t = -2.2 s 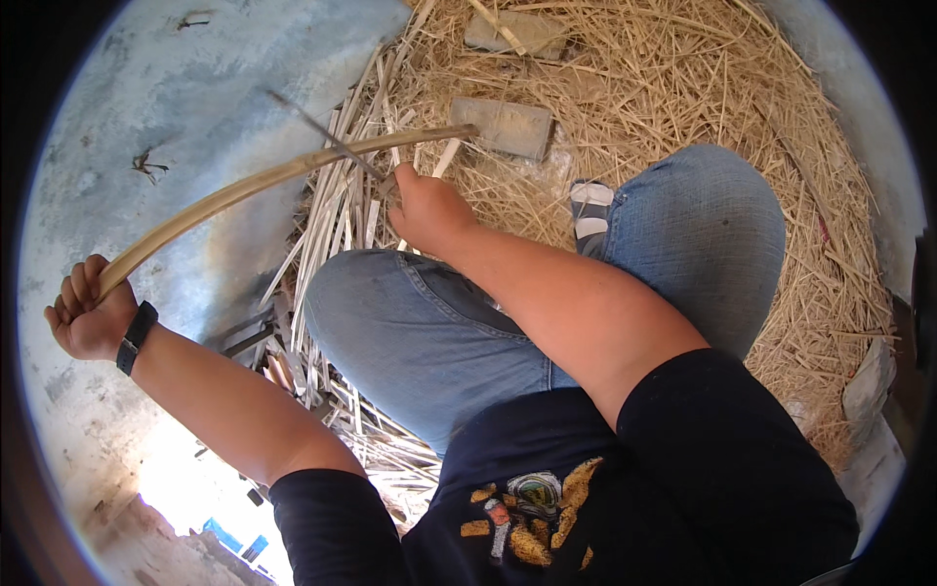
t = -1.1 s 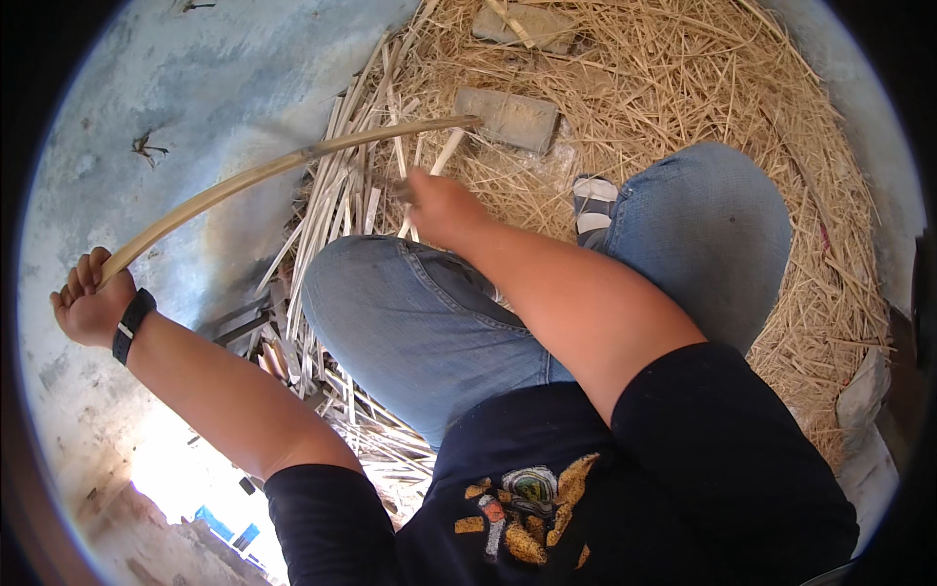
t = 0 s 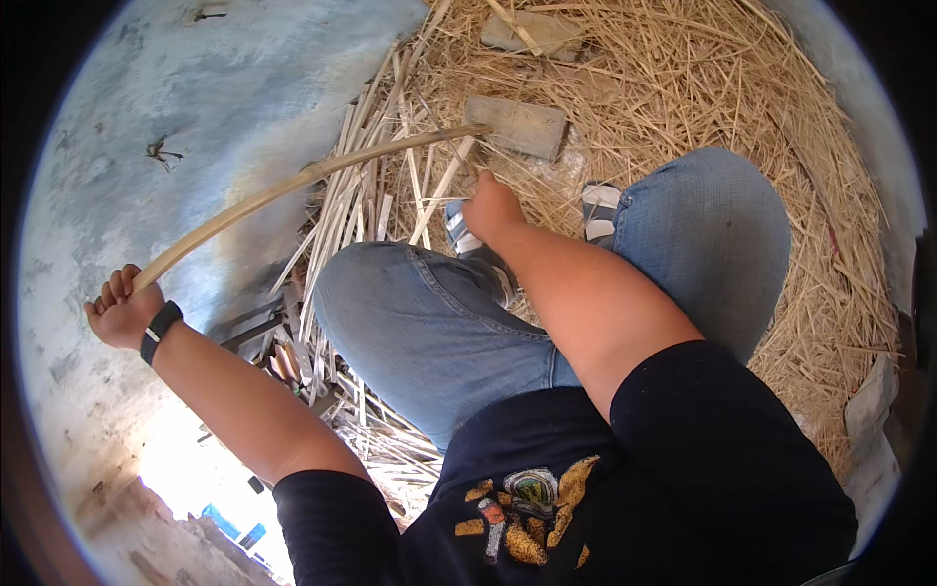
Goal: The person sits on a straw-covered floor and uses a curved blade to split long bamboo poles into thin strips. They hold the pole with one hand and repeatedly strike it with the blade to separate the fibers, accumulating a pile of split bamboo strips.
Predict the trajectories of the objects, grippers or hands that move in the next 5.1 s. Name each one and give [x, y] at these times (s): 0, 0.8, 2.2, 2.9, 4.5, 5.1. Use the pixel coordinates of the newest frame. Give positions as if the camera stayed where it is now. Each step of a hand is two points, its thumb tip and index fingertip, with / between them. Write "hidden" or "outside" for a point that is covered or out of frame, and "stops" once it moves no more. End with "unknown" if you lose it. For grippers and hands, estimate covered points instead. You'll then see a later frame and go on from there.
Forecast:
long bamboo strip: [290, 183] [295, 192] [290, 201] [264, 170] [254, 163] [261, 160]
curved machete: [436, 166] [370, 172] [376, 179] [343, 152] [409, 121] [411, 121]
left hand: [90, 302]/[107, 310] [99, 316]/[116, 326] [102, 329]/[116, 337] [67, 275]/[80, 276] [53, 270]/[64, 269] [53, 269]/[62, 268]
right hand: [470, 201]/[472, 182] [429, 215]/[425, 196] [431, 214]/[428, 191] [383, 204]/[384, 182] [432, 186]/[450, 160] [434, 187]/[450, 162]

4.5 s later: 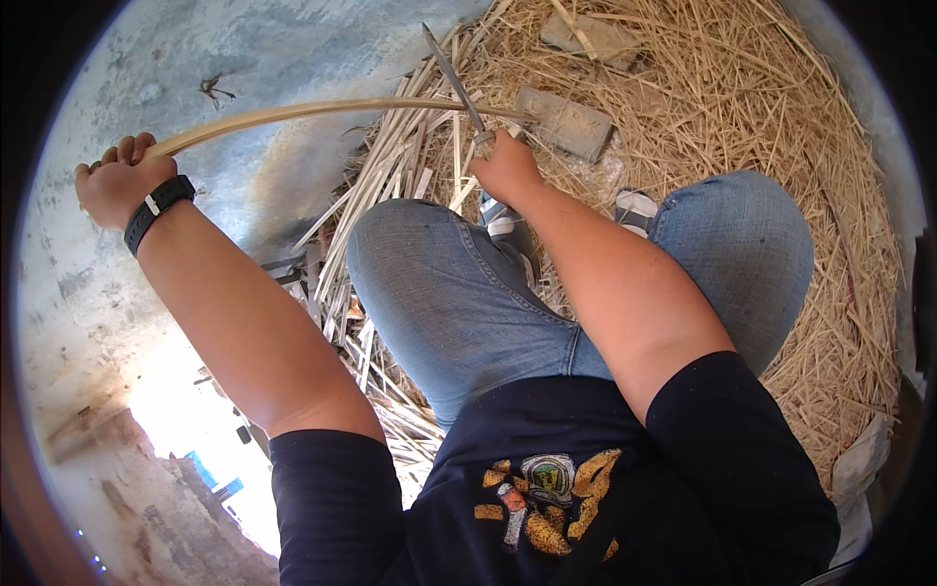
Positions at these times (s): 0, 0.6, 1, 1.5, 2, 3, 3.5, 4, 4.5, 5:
curved machete: [464, 100] [465, 100] [467, 99] [474, 100] [473, 101] [482, 105] [485, 105] [488, 106] [487, 106] [479, 97]
left hand: [88, 172]/[101, 172] [88, 171]/[99, 172] [84, 168]/[98, 176] [84, 170]/[99, 185] [86, 178]/[102, 194] [86, 195]/[105, 218] stops
right hand: [476, 164]/[496, 143] [477, 165]/[496, 145] [480, 164]/[497, 146] [482, 164]/[499, 146] [484, 164]/[501, 146] [492, 168]/[508, 150] [493, 169]/[511, 150] [495, 168]/[510, 152] [495, 168]/[511, 151] [470, 154]/[487, 142]

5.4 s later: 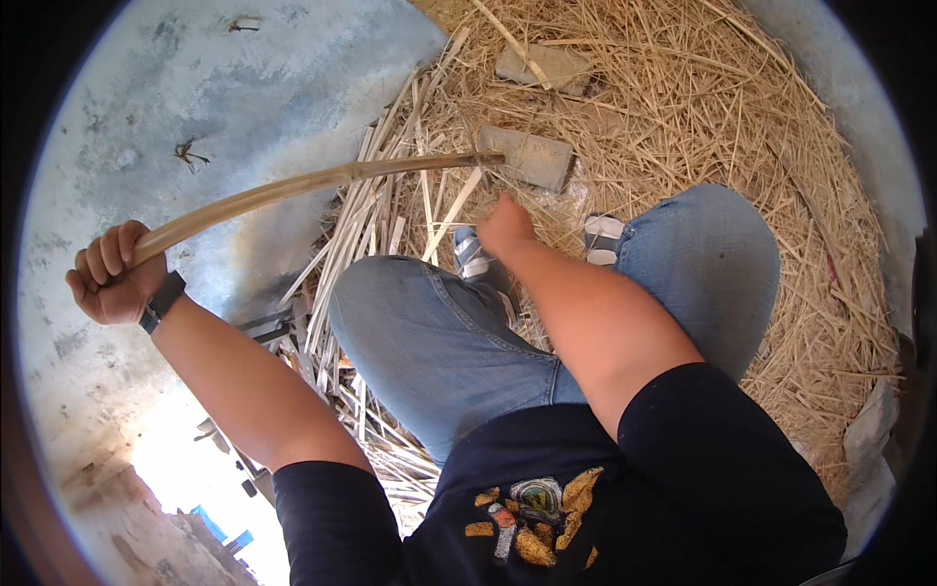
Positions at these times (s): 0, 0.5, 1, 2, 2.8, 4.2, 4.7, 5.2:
long bamboo strip: [296, 185] [306, 194] [309, 199] [287, 225] [317, 183] [314, 224] [317, 237] [316, 237]
curved machete: [477, 155] [463, 163] [435, 149] [342, 109] outside [359, 42] [392, 27] [338, 183]
left hand: [74, 272]/[97, 290] [97, 276]/[117, 296] [104, 290]/[124, 309] [149, 431]/[171, 434] [191, 381]/[188, 397] [297, 374]/[289, 382] [307, 379]/[300, 387] [301, 372]/[293, 380]
right hand: [477, 217]/[487, 201] [473, 222]/[480, 205] [476, 227]/[483, 203] [380, 195]/[384, 173] [397, 50]/[409, 29] [483, 89]/[481, 58] [496, 80]/[503, 54] [451, 163]/[449, 133]

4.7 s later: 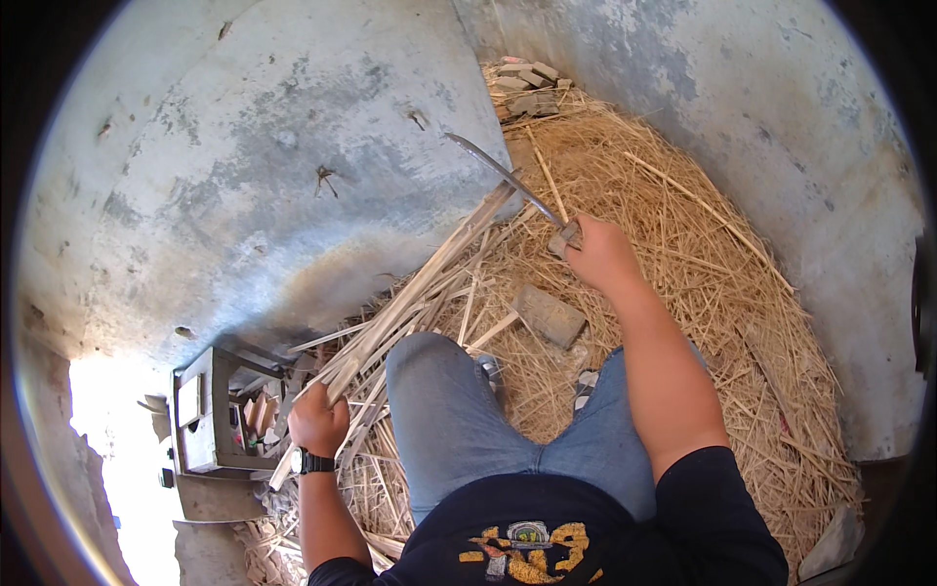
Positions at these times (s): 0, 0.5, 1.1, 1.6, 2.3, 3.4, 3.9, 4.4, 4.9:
curved machete: [524, 192] [459, 268] [457, 271] [452, 279] [515, 194] [517, 201] [575, 178] [604, 154] [502, 220]
left hand: [337, 396]/[327, 399] [338, 387]/[327, 389] [338, 386]/[328, 389] [333, 390]/[326, 389] [323, 386]/[316, 385] [328, 391]/[319, 394] [319, 396]/[313, 394] [328, 394]/[320, 396] [318, 385]/[311, 390]
right hand: [567, 249]/[575, 235] [530, 287]/[535, 270] [528, 282]/[539, 269] [521, 288]/[532, 272] [550, 254]/[557, 241] [563, 257]/[568, 245] [578, 230]/[589, 224] [590, 210]/[605, 208] [557, 264]/[560, 247]

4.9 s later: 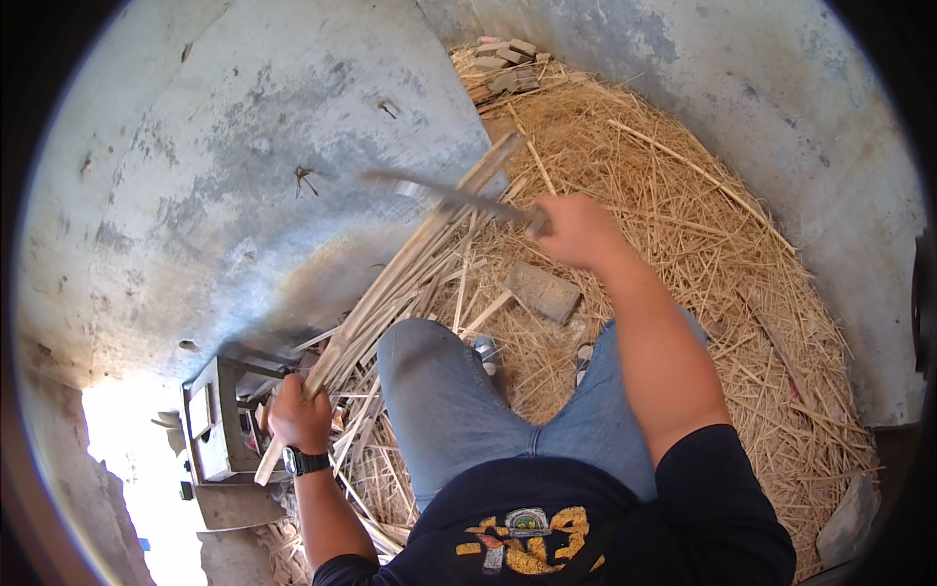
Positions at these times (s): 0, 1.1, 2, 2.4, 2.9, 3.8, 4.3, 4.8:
long bamboo strip: [385, 286] [382, 301] [373, 277] [367, 289] [375, 290] [398, 274] [398, 287] [389, 278]
curved machete: [476, 201] [505, 162] [460, 205] [456, 228] [464, 196] [435, 263] [485, 169] [478, 180]
left hand: [311, 383]/[305, 388] [301, 383]/[295, 397] [318, 374]/[297, 388] [323, 376]/[314, 393] [329, 374]/[319, 390] [334, 373]/[324, 388] [336, 381]/[324, 395] [330, 381]/[321, 394]
right hand: [536, 240]/[538, 222] [554, 216]/[562, 199] [522, 252]/[530, 223] [519, 256]/[529, 233] [523, 240]/[533, 225] [506, 271]/[505, 255] [540, 222]/[551, 211] [537, 224]/[543, 211]

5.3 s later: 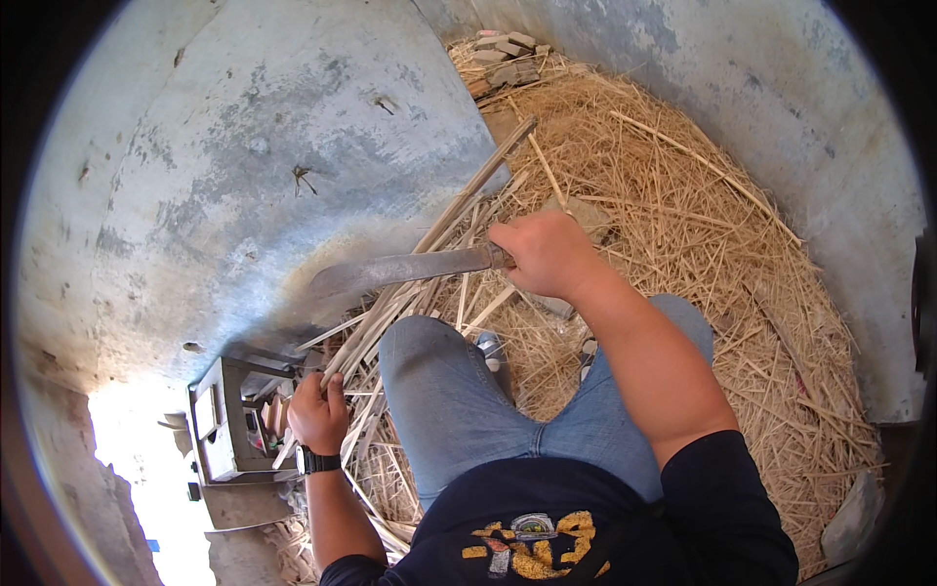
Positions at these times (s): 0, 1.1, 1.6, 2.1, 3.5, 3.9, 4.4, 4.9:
long bamboo strip: [395, 286] [389, 257] [407, 264] [418, 263] [407, 269] [397, 271] stops
curved machete: [435, 264] [496, 140] [449, 211] [428, 272] [440, 225] [486, 146] [495, 141] [515, 128]
left hand: [338, 374]/[328, 384] [337, 368]/[327, 388] [340, 371]/[327, 393] [339, 383]/[326, 404] [328, 386]/[318, 406] [325, 392]/[316, 413] [325, 393]/[314, 416] [333, 388]/[322, 410]
right hand: [510, 261]/[513, 247] [532, 203]/[547, 196] [532, 239]/[528, 220] [512, 258]/[509, 242] [526, 244]/[520, 226] [533, 209]/[543, 195] [528, 206]/[543, 195] [542, 197]/[560, 185]

